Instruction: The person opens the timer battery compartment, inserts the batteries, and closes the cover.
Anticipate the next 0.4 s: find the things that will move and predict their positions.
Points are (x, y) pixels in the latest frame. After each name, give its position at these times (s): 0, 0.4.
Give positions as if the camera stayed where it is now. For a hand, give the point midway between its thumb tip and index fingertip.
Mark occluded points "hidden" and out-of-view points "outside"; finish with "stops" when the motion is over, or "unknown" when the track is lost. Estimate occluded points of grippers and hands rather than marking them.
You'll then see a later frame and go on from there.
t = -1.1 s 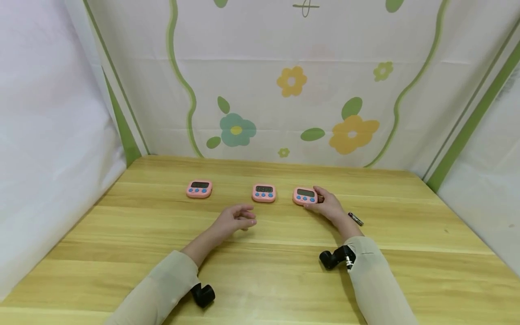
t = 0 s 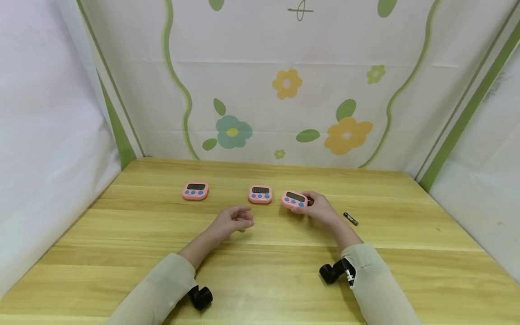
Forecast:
pink digital timer: (295, 200) (281, 208)
right hand: (296, 203) (283, 210)

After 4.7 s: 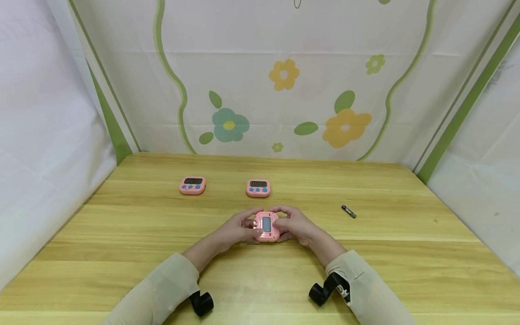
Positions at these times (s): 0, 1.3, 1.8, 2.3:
pink battery cover: (275, 225) (278, 221) (286, 218) (297, 211)
right hand: (270, 221) (275, 216) (287, 210) (300, 203)

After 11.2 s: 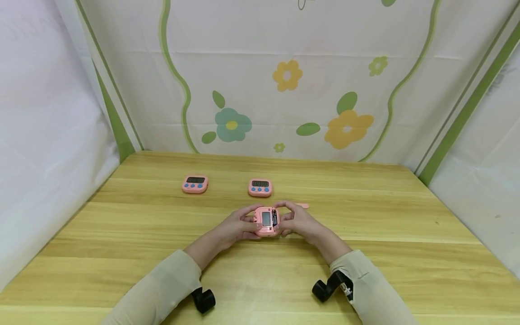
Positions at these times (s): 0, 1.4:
right hand: (274, 219) (307, 202)

